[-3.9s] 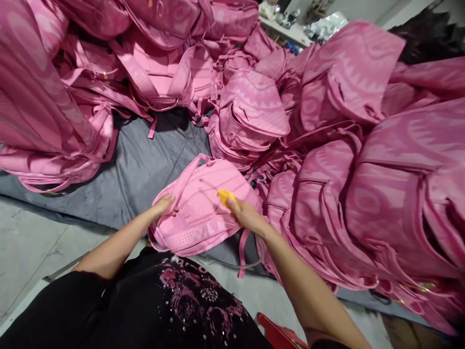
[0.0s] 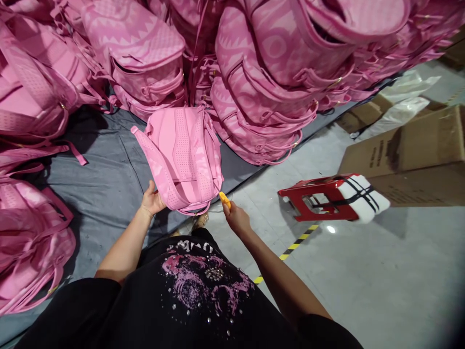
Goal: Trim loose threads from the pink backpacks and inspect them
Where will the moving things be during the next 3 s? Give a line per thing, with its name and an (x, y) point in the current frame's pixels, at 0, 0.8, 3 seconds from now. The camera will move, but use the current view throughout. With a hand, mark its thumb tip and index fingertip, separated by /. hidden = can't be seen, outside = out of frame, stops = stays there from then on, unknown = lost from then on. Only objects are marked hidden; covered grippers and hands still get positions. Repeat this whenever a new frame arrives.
yellow tool with metal nozzle: (225, 200) (211, 227) (196, 215)
pink backpack: (183, 158) (182, 157) (163, 181)
left hand: (152, 180)/(170, 182) (196, 211)/(201, 192) (149, 168)/(153, 165)
right hand: (224, 205)/(226, 207) (210, 233)/(213, 236) (182, 207)/(191, 205)

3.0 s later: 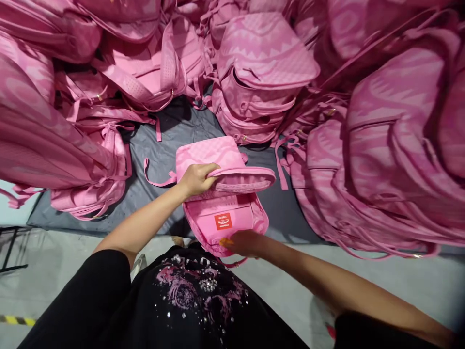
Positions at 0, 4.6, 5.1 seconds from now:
pink backpack: (220, 194) hidden (284, 31)

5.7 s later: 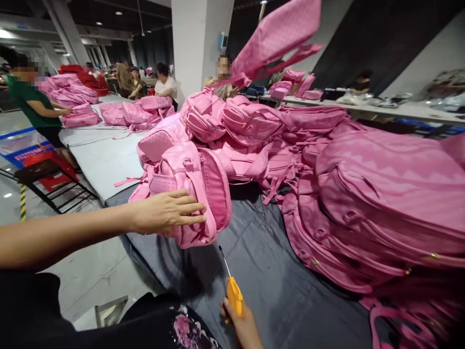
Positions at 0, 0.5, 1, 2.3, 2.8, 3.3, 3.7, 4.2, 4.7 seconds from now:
yellow tool with metal nozzle: (234, 295) outside outside hidden (338, 339) outside outside outside outside
pink backpack: (187, 194) (212, 182) (251, 277) (246, 281) (243, 277) (248, 280) (255, 281) (257, 284) (260, 283)
left hand: (178, 234)/(207, 225) (254, 168)/(246, 153) (205, 260)/(195, 235) (211, 256)/(210, 266) (236, 333)/(245, 300) (240, 296)/(239, 308) (237, 287)/(238, 273) (220, 249)/(218, 261) (221, 245)/(224, 260)
right hand: (223, 297)/(224, 300) (256, 346)/(254, 344) outside unknown

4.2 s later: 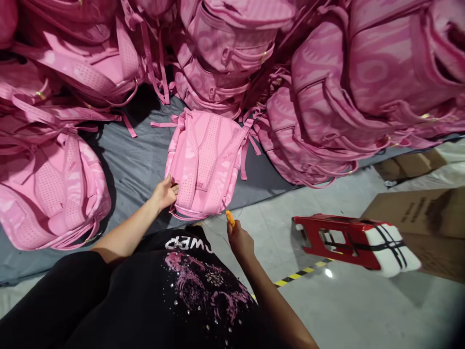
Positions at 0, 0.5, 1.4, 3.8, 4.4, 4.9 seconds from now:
yellow tool with metal nozzle: (230, 219) (235, 219) (213, 233) (233, 181) (225, 217) (220, 196)
pink backpack: (205, 165) (204, 162) (202, 158) (200, 171) (199, 172) (202, 168)
left hand: (171, 172)/(177, 181) (169, 169)/(180, 175) (187, 192)/(186, 180) (213, 153)/(201, 160) (205, 148)/(193, 157) (217, 145)/(203, 153)
right hand: (228, 224)/(231, 226) (233, 223)/(235, 227) (210, 240)/(212, 244) (228, 182)/(234, 186) (226, 216)/(225, 228) (220, 190)/(212, 204)

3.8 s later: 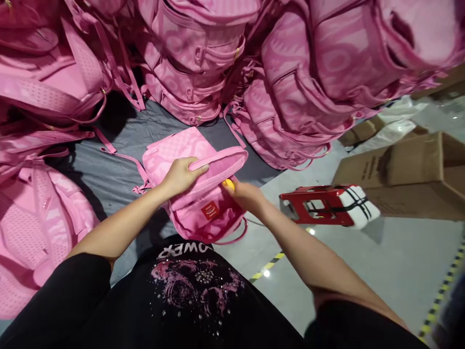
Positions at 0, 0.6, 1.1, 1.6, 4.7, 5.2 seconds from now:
yellow tool with metal nozzle: (228, 185) (228, 223) (218, 203) (251, 206) (199, 28) (208, 128)
pink backpack: (195, 184) (194, 185) (194, 180) (190, 173) outside outside
left hand: (208, 169)/(196, 177) (197, 164)/(186, 174) (210, 161)/(197, 170) (212, 161)/(198, 169) unknown
right hand: (224, 188)/(230, 189) (229, 221)/(230, 234) (217, 197)/(212, 211) (242, 208)/(253, 214) (190, 33)/(189, 45) unknown

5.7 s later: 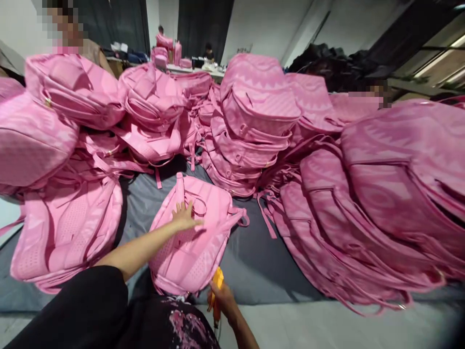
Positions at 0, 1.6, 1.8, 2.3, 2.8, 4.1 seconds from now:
yellow tool with metal nozzle: (217, 281) (235, 207) (238, 235) (264, 244) (227, 318) (215, 305)
pink backpack: (193, 236) (186, 232) (187, 230) (191, 231) hidden (191, 221)
left hand: (195, 212)/(188, 199) (189, 242)/(185, 227) (210, 274)/(206, 246) (197, 248)/(200, 249) unknown
right hand: (208, 280)/(211, 286) (229, 215)/(236, 223) (237, 224)/(246, 231) (264, 247)/(267, 255) (227, 325)/(230, 332) (212, 311)/(214, 319)

